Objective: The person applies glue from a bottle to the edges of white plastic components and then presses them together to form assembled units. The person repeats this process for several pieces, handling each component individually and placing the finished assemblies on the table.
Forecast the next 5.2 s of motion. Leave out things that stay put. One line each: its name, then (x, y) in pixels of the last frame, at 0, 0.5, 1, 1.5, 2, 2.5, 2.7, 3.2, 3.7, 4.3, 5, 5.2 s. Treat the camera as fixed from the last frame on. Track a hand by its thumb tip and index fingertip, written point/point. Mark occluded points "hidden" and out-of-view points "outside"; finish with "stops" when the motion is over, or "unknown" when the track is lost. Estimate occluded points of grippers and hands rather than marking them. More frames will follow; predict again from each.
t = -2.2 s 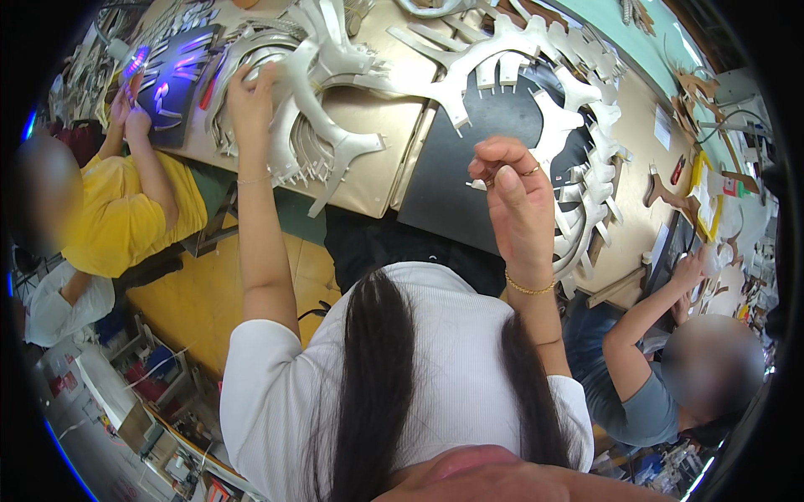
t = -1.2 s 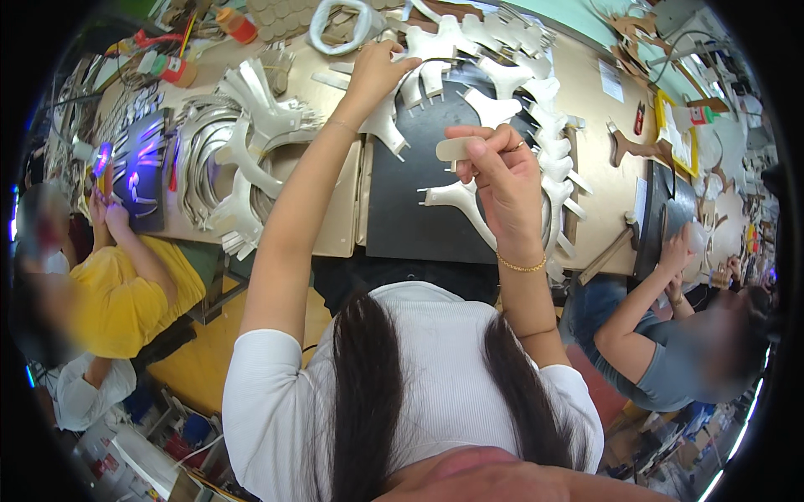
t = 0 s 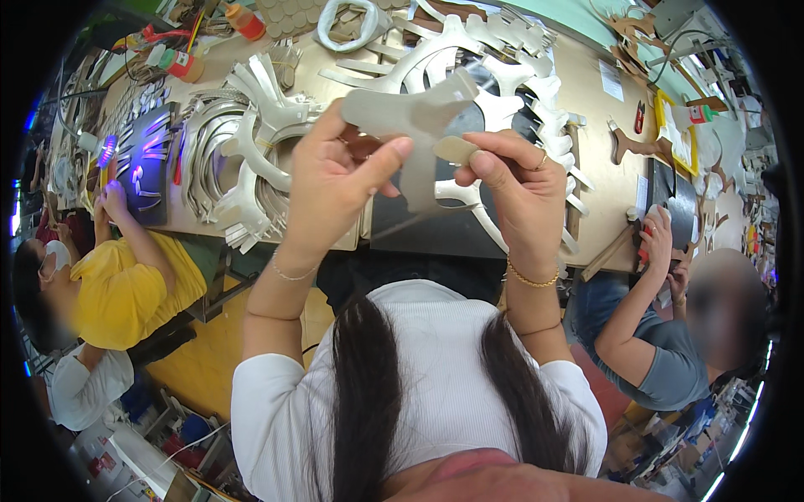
white branched strap piece: (420, 148) (446, 143) (449, 145) (443, 149) (441, 150) (440, 182) (439, 193) (436, 196) (426, 203) (253, 165) (260, 160) (260, 160)
beige oval pad: (457, 151) (422, 154) (416, 158) (415, 158) (415, 158) (408, 153) (419, 157) (422, 163) (415, 163) hidden hidden hidden
left hand: (404, 142)/(393, 110) (425, 172)/(426, 129) (422, 184)/(425, 140) (406, 159)/(428, 146) (408, 159)/(432, 147) (393, 146)/(422, 144) (404, 148)/(431, 149) (409, 155)/(436, 157) (394, 158)/(420, 161) (210, 149)/(204, 154) (331, 31)/(329, 32) (364, 71)/(364, 53)
right hand: (474, 157)/(471, 141) (451, 161)/(454, 154) (445, 164)/(449, 157) (441, 168)/(447, 161) (442, 167)/(448, 163) (463, 179)/(476, 155) (450, 178)/(448, 153) (440, 171)/(446, 170) (429, 178)/(436, 168) (437, 165)/(435, 141) (473, 147)/(469, 141) (437, 134)/(442, 115)

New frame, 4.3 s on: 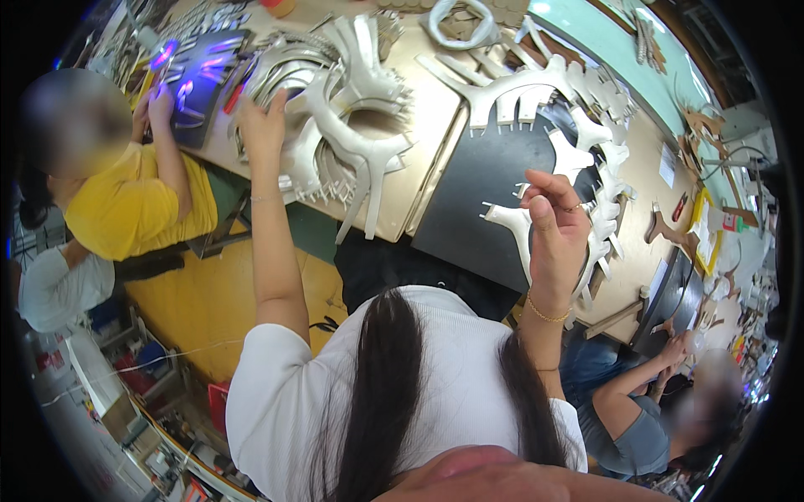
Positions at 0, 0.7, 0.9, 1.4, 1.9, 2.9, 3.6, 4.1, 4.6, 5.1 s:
white branched strap piece: (329, 123) (352, 123) stops
white branched strap piece: hidden (521, 82) (521, 82) (521, 82) (521, 82) (512, 81) (520, 78) (552, 130) (568, 214) (565, 220)
beige oval pad: hidden hidden hidden (507, 185) (560, 190) (594, 187) (589, 193) (594, 162) (567, 175) (556, 174)
left hand: (281, 89)/(270, 92) (444, 23)/(442, 23) (482, 79)/(483, 62) (504, 183)/(514, 168) (538, 180)/(542, 174) (545, 66)/(542, 52) (539, 78)/(536, 60) (563, 101)/(549, 98) (562, 198)/(572, 163) (558, 195)/(565, 175)
right hand: (526, 198)/(529, 175) (556, 192)/(553, 185) (533, 169)/(544, 154) (508, 211)/(517, 193) (581, 202)/(574, 198) (604, 203)/(598, 197) (597, 213)/(594, 208) (607, 196)/(605, 181) (590, 209)/(583, 197) (577, 208)/(578, 198)

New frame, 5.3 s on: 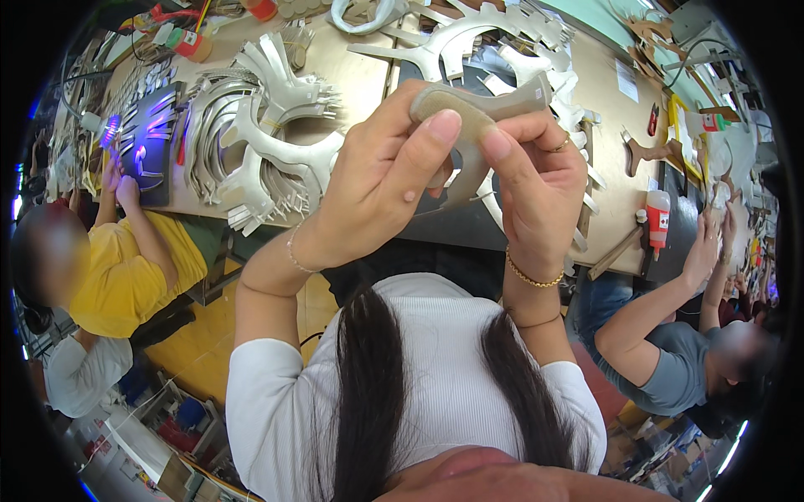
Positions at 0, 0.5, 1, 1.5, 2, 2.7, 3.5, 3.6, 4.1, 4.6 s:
white branched strap piece: (471, 157) (469, 160) (471, 158) (470, 161) (470, 165) (481, 166) (299, 145) (302, 140) (274, 147) (274, 147)
beige oval pad: (457, 114) (460, 115) (459, 112) (456, 110) (455, 112) (468, 112) (296, 122) (282, 125) (232, 137) (232, 137)
left hand: (448, 116)/(467, 121) (442, 110)/(464, 125) (436, 103)/(467, 118) (427, 94)/(467, 112) (431, 99)/(469, 118) (444, 118)/(462, 130) (239, 126)/(251, 131) (242, 131)/(239, 135) (415, 115)/(352, 46) (457, 66)/(417, 21)

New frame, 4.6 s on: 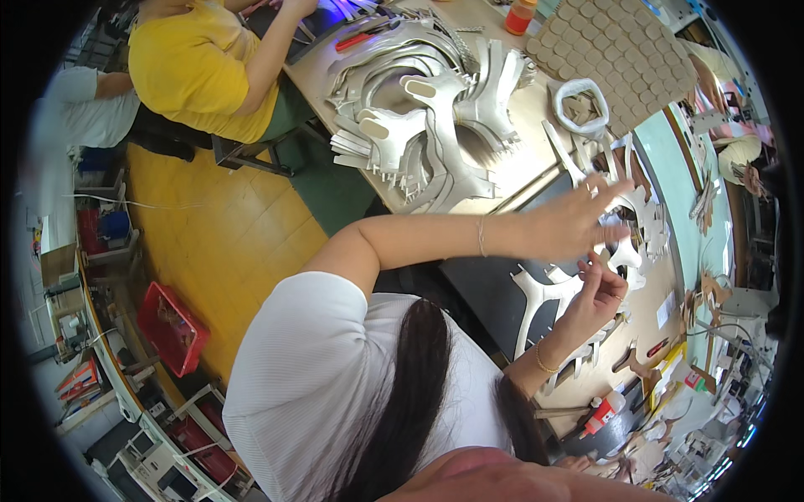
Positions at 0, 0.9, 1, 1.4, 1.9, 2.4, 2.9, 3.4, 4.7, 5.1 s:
white branched strap piece: hidden (600, 184) (610, 186) (651, 166) (594, 275) (602, 270) (598, 273) (576, 287) (570, 309) (573, 307)
beige oval pad: hidden (615, 292) (615, 292) (624, 292) (607, 264) (586, 260) (583, 264) (583, 259) (590, 283) (592, 280)
left hand: (619, 238)/(623, 182) (621, 194)/(619, 180) (622, 195)/(623, 180) (659, 179)/(659, 161) (602, 269)/(623, 240) (576, 280)/(599, 259) (594, 266)/(596, 269) (597, 256)/(588, 262) (600, 282)/(593, 288) (599, 283)/(594, 281)
right hand: (594, 264)/(596, 270) (612, 306)/(619, 297) (613, 306)/(617, 298) (625, 308)/(627, 298) (614, 290)/(616, 284) (597, 286)/(598, 278) (593, 286)/(593, 278) (601, 298)/(609, 301) (591, 302)/(596, 284) (594, 302)/(593, 284)

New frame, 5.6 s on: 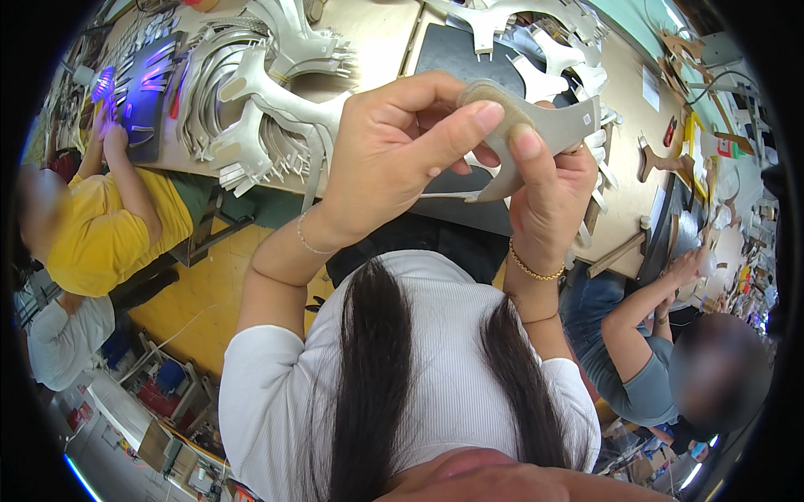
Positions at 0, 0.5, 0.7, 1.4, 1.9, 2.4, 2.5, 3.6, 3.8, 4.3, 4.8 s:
white branched strap piece: (509, 161) (442, 119) (304, 91) (276, 101) stops
white branched strap piece: (513, 6) (513, 6) (513, 6) (513, 6) (505, 23) outside outside (542, 147) (537, 151) (540, 157) (543, 164)
beige oval pad: (502, 117) (383, 75) (244, 74) (226, 91) stops
beige oval pad: hidden hidden hidden hidden outside (609, 73) (607, 72) (530, 107) (519, 103) (516, 109) (522, 117)
left hand: (493, 112)/(501, 111) (340, 80)/(365, 80) (229, 81)/(244, 79) (387, 61)/(377, 47) (524, 19)/(523, 3) outside outside (519, 136)/(507, 57) (518, 144)/(509, 66) (515, 151)/(517, 79) (522, 116)/(526, 96)
right hand: (524, 128)/(513, 116) (500, 148)/(498, 78) (499, 121)/(497, 69) outside outside (619, 88)/(618, 84) (619, 92)/(617, 86) (563, 132)/(547, 128) (553, 130)/(536, 127) (548, 131)/(538, 133) (547, 137)/(541, 140)

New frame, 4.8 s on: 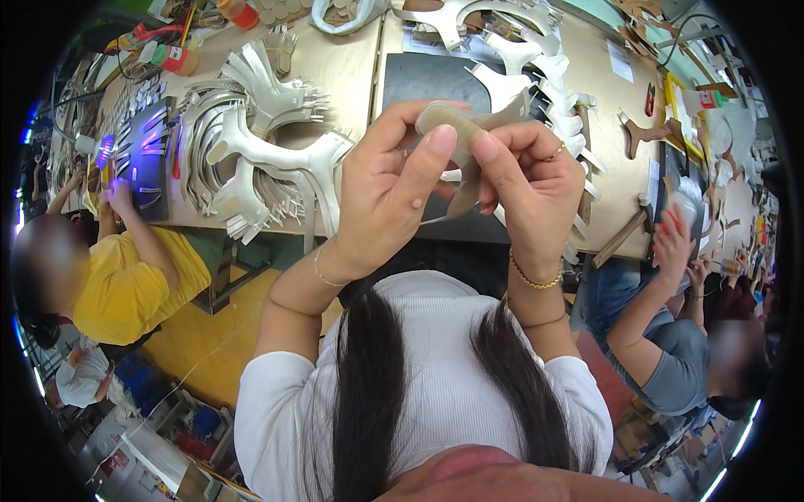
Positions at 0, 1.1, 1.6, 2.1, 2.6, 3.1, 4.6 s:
white branched strap piece: (469, 169) (471, 163) (472, 162) (475, 163) (479, 163) (303, 158) (256, 154)
beige oval pad: (454, 129) (451, 120) (450, 119) (455, 117) (455, 118) (223, 142) hidden
left hand: (443, 131)/(455, 108) (396, 110)/(446, 106) (446, 123)/(457, 119) (449, 122)/(461, 122) (453, 126)/(460, 125) (223, 149)/(233, 139) (390, 24)/(386, 15)
right hand: (482, 141)/(482, 145) (476, 134)/(466, 118) (479, 134)/(473, 119) (484, 135)/(476, 117) (484, 135)/(478, 121) (459, 118)/(444, 93) (425, 84)/(410, 72)

